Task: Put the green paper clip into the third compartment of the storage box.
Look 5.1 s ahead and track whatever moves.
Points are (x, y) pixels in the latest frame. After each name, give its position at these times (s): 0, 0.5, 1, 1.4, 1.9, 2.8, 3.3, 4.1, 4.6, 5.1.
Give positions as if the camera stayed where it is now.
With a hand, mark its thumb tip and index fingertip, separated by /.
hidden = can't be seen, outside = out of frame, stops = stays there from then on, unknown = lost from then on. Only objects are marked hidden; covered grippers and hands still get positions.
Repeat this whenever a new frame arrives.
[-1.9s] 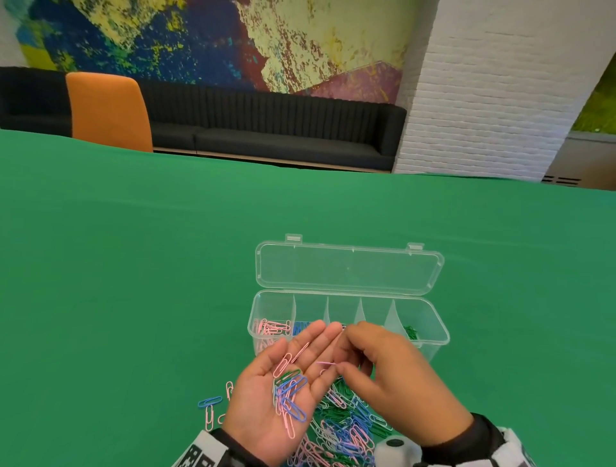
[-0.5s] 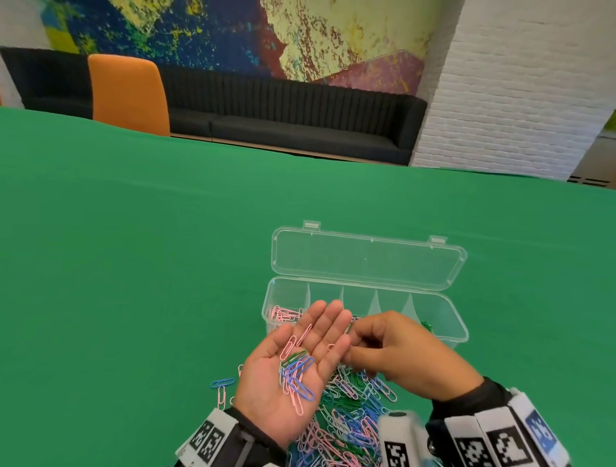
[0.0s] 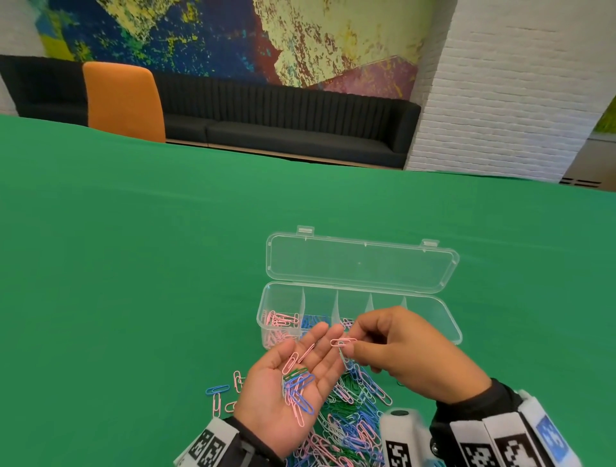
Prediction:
handful of mixed paper clips: (296, 388) (300, 387) (294, 378) (235, 339) (217, 332) (288, 374) (284, 369) (236, 339) (261, 359) (260, 351)
pink paper clip: (342, 342) (330, 353) (391, 309) (377, 316) hidden hidden hidden hidden hidden hidden
pink paper clip: (290, 363) (295, 361) (289, 358) (229, 326) (209, 320) (287, 349) (283, 346) (230, 321) (259, 341) (261, 309)
left hand: (301, 339)/(334, 330) (302, 337)/(342, 325) (312, 369)/(333, 317) (228, 313)/(259, 278) (204, 301)/(243, 276) (273, 314)/(327, 320) (266, 308)/(327, 310) (213, 281)/(265, 275) (244, 301)/(299, 300) (237, 299)/(292, 286)
right hand: (337, 345)/(347, 357) (337, 346)/(326, 351) (396, 312)/(407, 319) (379, 313)/(390, 324) (296, 284)/(301, 297) (301, 339)/(295, 330) (308, 334)/(305, 328) (271, 304)/(269, 301) (269, 327)/(269, 323) (270, 318)/(266, 325)

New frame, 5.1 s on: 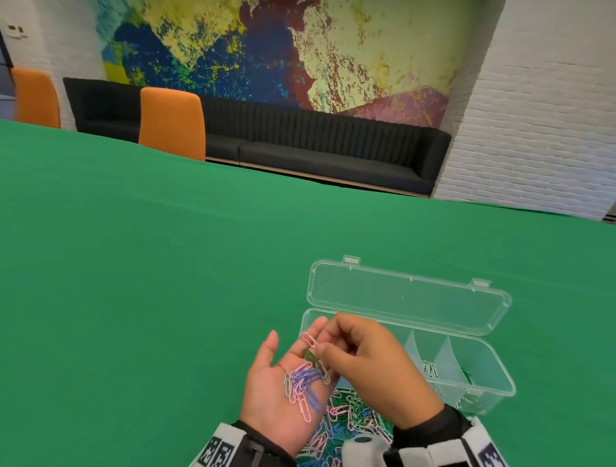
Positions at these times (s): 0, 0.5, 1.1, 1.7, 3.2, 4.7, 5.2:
handful of mixed paper clips: (302, 382) (251, 353) (309, 395) (298, 388) (304, 391) (291, 376) (318, 404)
pink paper clip: (309, 340) (330, 329) hidden hidden hidden hidden hidden
blue paper clip: hidden hidden hidden hidden hidden (289, 367) (320, 390)
green paper clip: (312, 358) (255, 331) (309, 361) (307, 357) (314, 363) (306, 356) (304, 357)
left hand: (283, 326)/(335, 317) (223, 315)/(265, 289) (298, 322)/(345, 320) (280, 328)/(328, 313) (296, 346)/(337, 325) (282, 318)/(325, 317) (301, 341)/(356, 337)
right hand: (316, 349)/(315, 358) (341, 320)/(339, 324) (324, 390)/(308, 380) (317, 392)/(314, 395) (314, 373)/(322, 371) (379, 329)/(378, 321) (321, 379)/(340, 386)

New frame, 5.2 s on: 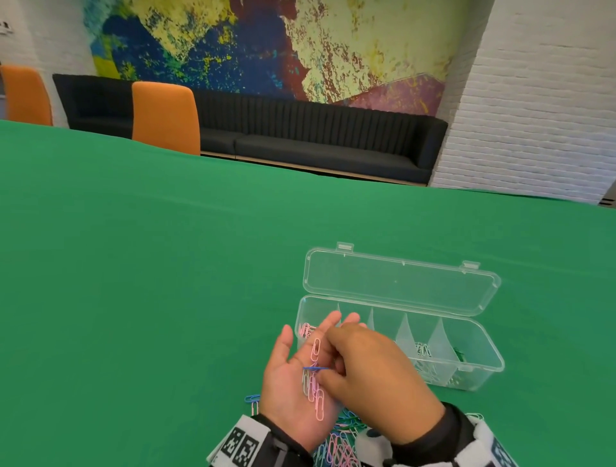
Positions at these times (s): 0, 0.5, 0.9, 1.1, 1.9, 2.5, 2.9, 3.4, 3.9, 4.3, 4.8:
handful of mixed paper clips: (315, 383) (290, 362) (293, 362) (290, 361) (307, 375) (319, 387) (339, 375) (337, 386) (340, 394) (334, 392) (329, 391)
blue paper clip: (316, 369) (359, 321) hidden hidden hidden hidden hidden hidden hidden hidden hidden
green paper clip: (300, 339) (299, 340) (304, 341) (303, 336) (322, 344) (459, 324) hidden hidden hidden hidden hidden
white paper clip: (309, 348) (309, 348) (309, 349) (311, 344) (328, 359) (339, 367) (358, 358) (354, 362) (365, 364) hidden hidden
left hand: (297, 324)/(350, 320) (281, 316)/(314, 302) (307, 313)/(313, 296) (292, 325)/(319, 292) (300, 325)/(343, 308) (301, 323)/(338, 312) (327, 313)/(367, 312) (329, 339)/(362, 312) (334, 334)/(372, 321) (317, 323)/(362, 323) (291, 337)/(321, 326)
right hand: (316, 359)/(334, 363) (365, 312)/(358, 310) (354, 329)/(352, 338) (329, 348)/(330, 349) (332, 336)/(333, 341) (469, 324)/(473, 336) (421, 339)/(424, 336) (356, 363)/(364, 365) (366, 353)/(370, 363) (395, 342)/(407, 345) (322, 393)/(330, 391)

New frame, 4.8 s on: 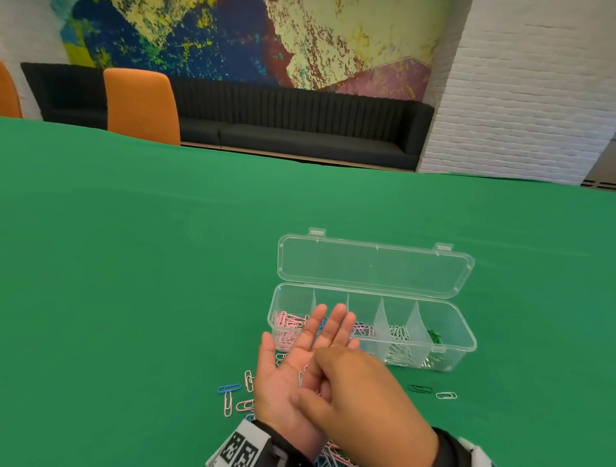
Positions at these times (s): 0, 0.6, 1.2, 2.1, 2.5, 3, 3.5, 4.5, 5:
handful of mixed paper clips: (302, 377) (307, 377) (305, 376) (299, 375) (300, 374) (307, 384) (300, 365) (295, 361) (265, 344)
small bunch of pink paper clips: hidden hidden hidden hidden hidden hidden hidden (331, 337) (337, 287)
left hand: (262, 325)/(296, 313) (272, 319)/(325, 304) (265, 318)/(297, 313) (262, 312)/(290, 303) (276, 311)/(323, 304) (274, 320)/(335, 312) (267, 314)/(329, 311) (273, 315)/(329, 302) (209, 284)/(213, 287)
right hand: (288, 380)/(297, 377) (354, 321)/(360, 338) (321, 372)/(332, 368) (305, 398)/(289, 377) (313, 367)/(329, 364) (297, 384)/(273, 364) (296, 381)/(291, 370) (332, 335)/(329, 332) (341, 283)/(338, 283)

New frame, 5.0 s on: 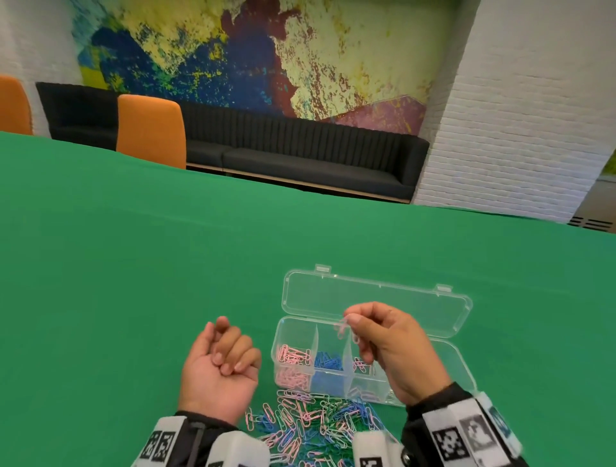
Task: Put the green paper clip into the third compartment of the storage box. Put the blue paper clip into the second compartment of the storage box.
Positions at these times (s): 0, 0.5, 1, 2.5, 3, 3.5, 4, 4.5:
handful of mixed paper clips: (270, 382) (242, 365) (316, 349) hidden hidden hidden hidden hidden
left hand: (220, 320)/(223, 322) (232, 323)/(254, 316) (325, 315)/(340, 331) outside outside (283, 453)/(301, 451) (246, 420)/(267, 411) (293, 384)/(309, 379)
right hand: (346, 321)/(344, 322) (382, 329)/(375, 320) (597, 394)/(541, 369) (480, 395)/(479, 400) (458, 413)/(459, 421) outside/(339, 460) (348, 451)/(331, 446) (329, 441)/(330, 451)

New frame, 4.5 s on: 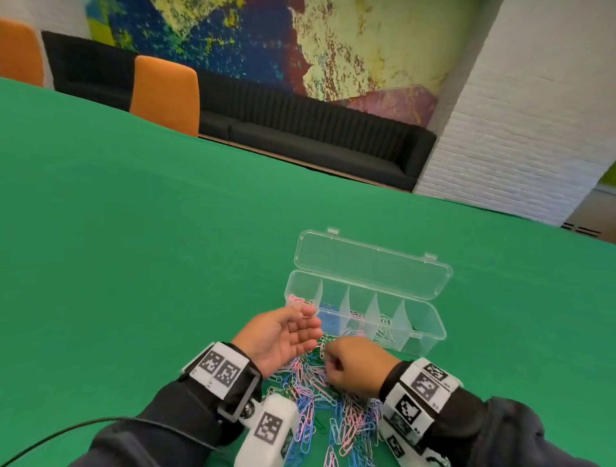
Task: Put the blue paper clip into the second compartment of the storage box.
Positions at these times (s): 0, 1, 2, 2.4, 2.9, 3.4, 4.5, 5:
bunch of blue paper clips: hidden (295, 349) (294, 346) (293, 342) (296, 348) (308, 360) (306, 357) (299, 352)
left hand: (302, 316)/(316, 313) (305, 326)/(323, 333) (293, 318)/(311, 324) (291, 317)/(310, 322) (295, 321)/(315, 325) (308, 328)/(334, 337) (308, 326)/(330, 336) (301, 322)/(323, 329)
right hand: (327, 360)/(327, 367) (347, 395)/(336, 388) (349, 370)/(350, 380) (336, 343)/(333, 343) (360, 360)/(359, 360) (379, 373)/(367, 378) (341, 336)/(347, 344) (354, 348)/(362, 356)

